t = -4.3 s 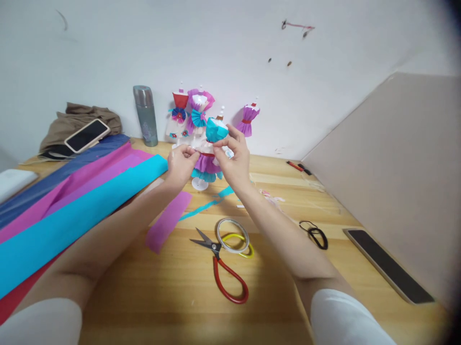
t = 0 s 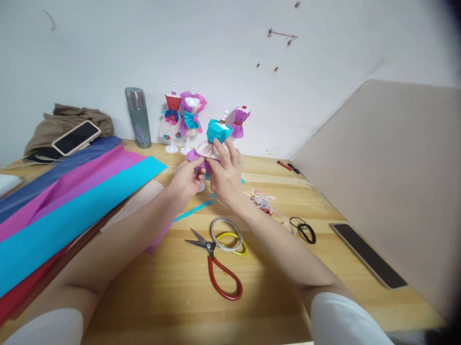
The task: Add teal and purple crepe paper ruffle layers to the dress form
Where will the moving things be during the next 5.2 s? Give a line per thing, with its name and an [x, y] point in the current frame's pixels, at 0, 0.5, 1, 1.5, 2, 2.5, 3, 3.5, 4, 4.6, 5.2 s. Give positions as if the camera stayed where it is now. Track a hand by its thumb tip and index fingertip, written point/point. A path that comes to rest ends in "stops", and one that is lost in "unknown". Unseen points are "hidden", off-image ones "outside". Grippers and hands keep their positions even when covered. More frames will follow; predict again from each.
left hand: [203, 159]/[201, 157] [202, 159]/[197, 157] [202, 158]/[197, 157] [199, 160]/[195, 156] [199, 158]/[196, 155] [189, 152]/[194, 154] [191, 157]/[198, 155] [193, 163]/[197, 156] [193, 161]/[198, 155] [191, 180]/[191, 178] [199, 167]/[201, 163]
right hand: [212, 165]/[203, 160] [215, 170]/[203, 157] [218, 169]/[205, 160] [218, 166]/[214, 162] [211, 156]/[207, 157] [203, 166]/[200, 161] [207, 156]/[204, 157] [208, 156]/[205, 157] [209, 156]/[205, 157] [208, 156]/[205, 158] [211, 163]/[207, 158]

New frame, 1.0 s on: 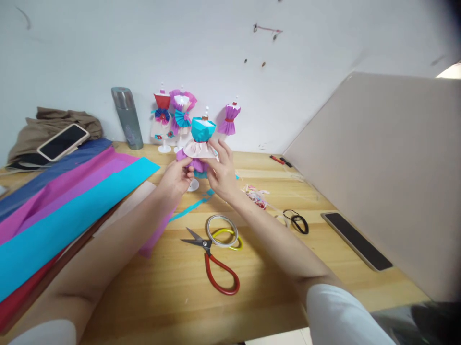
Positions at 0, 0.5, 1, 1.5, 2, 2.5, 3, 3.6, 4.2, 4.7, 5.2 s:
left hand: [194, 157]/[189, 156] [192, 159]/[187, 155] [191, 157]/[188, 154] [181, 152]/[186, 153] [183, 156]/[190, 154] [186, 162]/[189, 155] [186, 160]/[190, 154] [185, 180]/[185, 177] [192, 166]/[193, 161] [190, 160]/[189, 153] [193, 156]/[194, 152]
right hand: [210, 167]/[197, 159] [210, 164]/[207, 160] [203, 155]/[199, 155] [196, 165]/[192, 160] [199, 154]/[196, 156] [200, 154]/[197, 156] [201, 155]/[197, 156] [200, 155]/[197, 156] [203, 161]/[199, 156] [205, 171]/[200, 160] [217, 144]/[215, 136]

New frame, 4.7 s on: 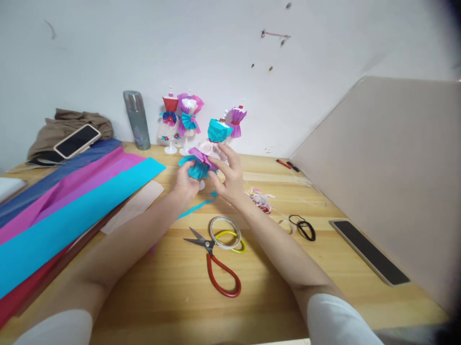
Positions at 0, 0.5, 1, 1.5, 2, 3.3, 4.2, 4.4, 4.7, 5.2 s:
dress form with teal, pink and purple ruffled paper dress: [209, 151] [213, 152] [224, 155] [227, 156] [218, 159] [215, 154] [211, 151] [212, 150] [211, 149] [217, 151]
left hand: [195, 161]/[194, 154] [198, 157]/[200, 153] [201, 154]/[208, 152] [212, 151]/[218, 150] [211, 154]/[213, 147] [211, 153]/[208, 150] [197, 138]/[202, 135] [191, 132]/[200, 128] [189, 133]/[197, 127] [197, 139]/[202, 135]
right hand: [210, 172]/[205, 161] [222, 146]/[221, 138] [230, 145]/[231, 146] [237, 138]/[236, 145] [237, 139]/[231, 143] [220, 152]/[220, 138] [220, 157]/[212, 139] [223, 157]/[215, 138] [221, 157]/[208, 140] [245, 137]/[239, 140]

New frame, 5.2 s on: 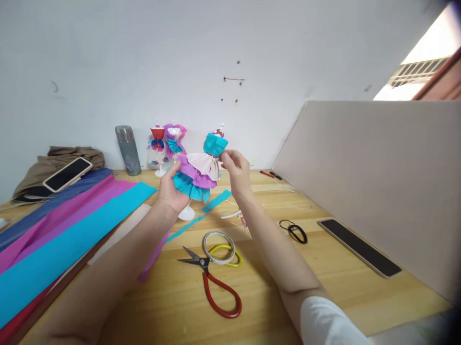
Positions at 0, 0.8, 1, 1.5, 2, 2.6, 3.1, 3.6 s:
dress form with teal, pink and purple ruffled paper dress: [201, 169] [206, 177] [201, 179] [200, 179] [197, 182] [185, 175] [188, 175] [189, 173]
left hand: [183, 160]/[187, 156] [189, 162]/[184, 157] [199, 171]/[197, 154] [197, 174]/[197, 163] [200, 182]/[199, 168] [191, 171]/[185, 163] [187, 188]/[188, 162] [184, 190]/[186, 159]
right hand: [221, 154]/[218, 157] [207, 162]/[206, 160] [205, 166]/[200, 160] [202, 165]/[199, 165] [201, 170]/[198, 167] [197, 174]/[198, 171] [200, 171]/[202, 169] [202, 176]/[204, 167]

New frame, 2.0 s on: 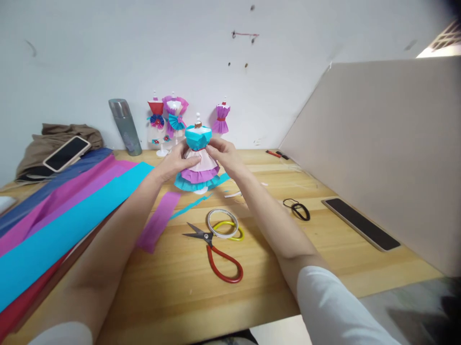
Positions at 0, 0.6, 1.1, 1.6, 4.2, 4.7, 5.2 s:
dress form with teal, pink and purple ruffled paper dress: [200, 160] [186, 153] [189, 153] [191, 151] hidden [175, 134] [198, 143]
left hand: [202, 159]/[201, 144] [193, 148]/[186, 139] [189, 167]/[189, 138] [186, 168]/[187, 135] unknown
right hand: [204, 146]/[201, 144] [200, 151]/[201, 149] [203, 149]/[204, 146] [204, 154]/[206, 144] [208, 150]/[210, 143] [209, 148]/[206, 138] [210, 147]/[199, 149]

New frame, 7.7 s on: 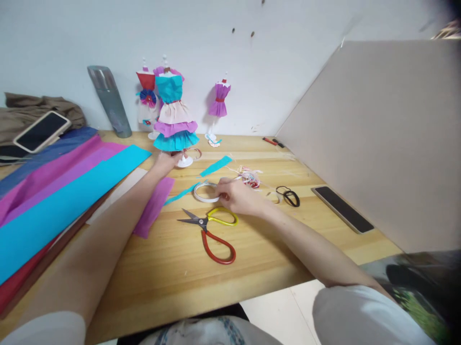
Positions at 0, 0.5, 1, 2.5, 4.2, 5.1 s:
dress form with teal, pink and purple ruffled paper dress: hidden [175, 116] [174, 115] [210, 104] hidden [217, 113]
scissors with red and yellow handles: [212, 231] [212, 231] [210, 232] [267, 151] [263, 153] [261, 154]
right hand: [225, 198]/[218, 202] [218, 198]/[217, 200] [217, 244]/[200, 214] [249, 167]/[230, 154] [245, 163]/[237, 158] [244, 164]/[235, 160]

